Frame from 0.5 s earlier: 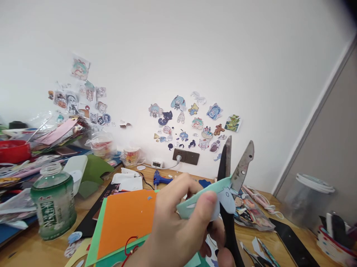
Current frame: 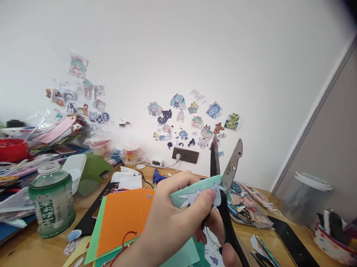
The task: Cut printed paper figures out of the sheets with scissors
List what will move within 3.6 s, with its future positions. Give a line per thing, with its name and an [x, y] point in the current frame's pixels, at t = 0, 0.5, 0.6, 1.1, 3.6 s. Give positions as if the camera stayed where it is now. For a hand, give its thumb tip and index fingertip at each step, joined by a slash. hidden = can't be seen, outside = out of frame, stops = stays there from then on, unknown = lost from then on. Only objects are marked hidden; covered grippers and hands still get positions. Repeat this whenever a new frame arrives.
black-handled scissors: hidden hidden [220, 197] hidden [204, 206]
mint paper with pale blue printed figure: [200, 193] [202, 186] [201, 186] [188, 169] [195, 165]
left hand: [216, 188]/[207, 207] [218, 187]/[210, 199] [217, 189]/[211, 202] [205, 171]/[203, 191] [193, 179]/[188, 194]

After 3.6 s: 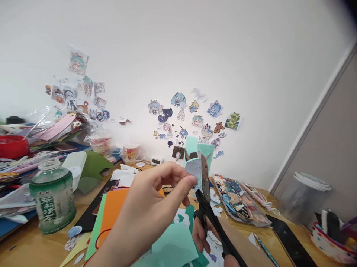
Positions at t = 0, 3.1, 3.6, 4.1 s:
black-handled scissors: [204, 204] [220, 210] [221, 207] [216, 207]
mint paper with pale blue printed figure: [196, 163] [202, 179] [203, 177] [207, 166]
left hand: [194, 177]/[189, 192] [206, 194]/[210, 225] [217, 195]/[216, 223] [200, 185]/[205, 208]
right hand: [209, 255]/[209, 247] outside/[173, 239] outside/[184, 247] outside/[191, 247]

